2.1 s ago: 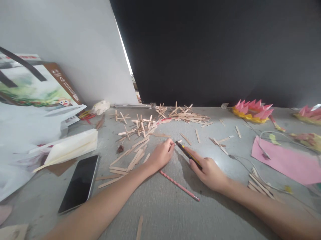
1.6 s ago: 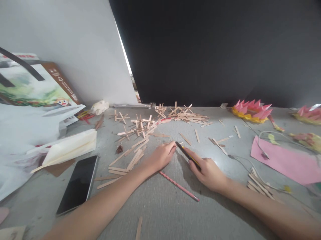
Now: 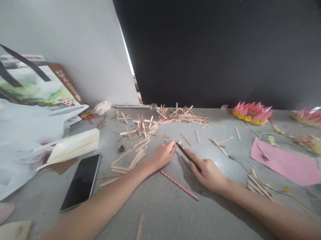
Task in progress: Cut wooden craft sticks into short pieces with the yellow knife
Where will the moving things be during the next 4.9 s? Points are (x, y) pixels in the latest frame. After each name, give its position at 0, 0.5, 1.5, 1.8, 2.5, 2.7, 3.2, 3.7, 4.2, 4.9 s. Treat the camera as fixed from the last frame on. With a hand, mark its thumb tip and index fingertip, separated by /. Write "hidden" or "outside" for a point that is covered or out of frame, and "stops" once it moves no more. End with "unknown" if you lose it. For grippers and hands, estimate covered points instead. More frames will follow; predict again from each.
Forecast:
yellow and black utility knife: (189, 157) (189, 157) (199, 144) (197, 145) (193, 149) (193, 149) (193, 150) (191, 152) (197, 146) (194, 150)
wooden craft stick: (178, 143) (177, 143) (188, 151) (189, 155) (182, 155) (186, 156) (185, 156) (183, 151) (171, 136) (179, 139)
left hand: (176, 147)/(175, 151) (176, 147)/(175, 152) (186, 149)/(184, 154) (189, 153)/(187, 159) (192, 154)/(187, 162) (187, 150)/(186, 162) (187, 151)/(186, 160) (187, 150)/(185, 155) (177, 142)/(176, 139) (181, 146)/(182, 141)
right hand: (191, 163)/(184, 149) (191, 163)/(184, 150) (198, 150)/(196, 144) (196, 151)/(194, 145) (193, 156)/(191, 148) (193, 156)/(191, 148) (193, 157)/(191, 149) (193, 159)/(190, 150) (200, 149)/(195, 143) (197, 154)/(188, 145)

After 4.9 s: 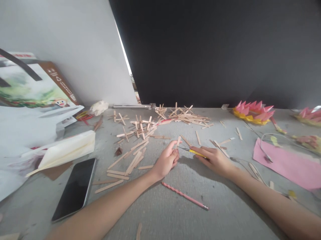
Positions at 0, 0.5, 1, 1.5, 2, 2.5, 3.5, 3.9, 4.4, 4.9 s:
yellow and black utility knife: (195, 153) (194, 153) (194, 152) (195, 153) (195, 152) (196, 152) (196, 152) (200, 146) (198, 149) (196, 153)
wooden craft stick: (179, 141) (179, 142) (178, 141) (181, 142) (181, 142) (182, 142) (184, 143) (182, 148) (180, 148) (178, 151)
left hand: (181, 149)/(182, 143) (181, 148)/(182, 143) (180, 148)/(182, 145) (182, 148)/(182, 155) (181, 147)/(182, 154) (181, 147)/(182, 155) (181, 147)/(182, 154) (181, 148)/(182, 157) (178, 151)/(179, 148) (178, 154)/(184, 149)
right hand: (198, 157)/(189, 148) (198, 157)/(189, 148) (198, 157)/(188, 147) (199, 156)/(190, 145) (199, 155)/(191, 145) (199, 156)/(190, 145) (199, 155)/(190, 146) (201, 150)/(195, 141) (200, 153)/(194, 148) (198, 157)/(191, 151)

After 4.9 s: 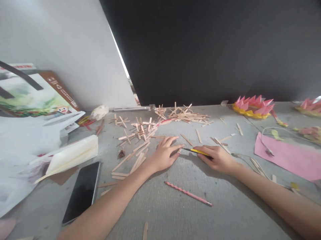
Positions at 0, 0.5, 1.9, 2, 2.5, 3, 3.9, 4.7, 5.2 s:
left hand: (180, 153)/(185, 148) (183, 160)/(184, 148) (186, 163)/(184, 149) stops

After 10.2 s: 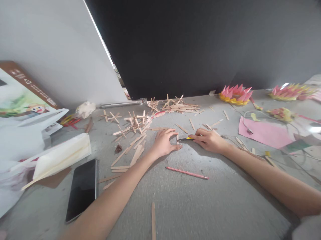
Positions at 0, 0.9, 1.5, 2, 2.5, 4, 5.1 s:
right hand: (196, 141)/(189, 138) (196, 141)/(189, 139) (193, 146)/(189, 142) (192, 143)/(196, 143) stops

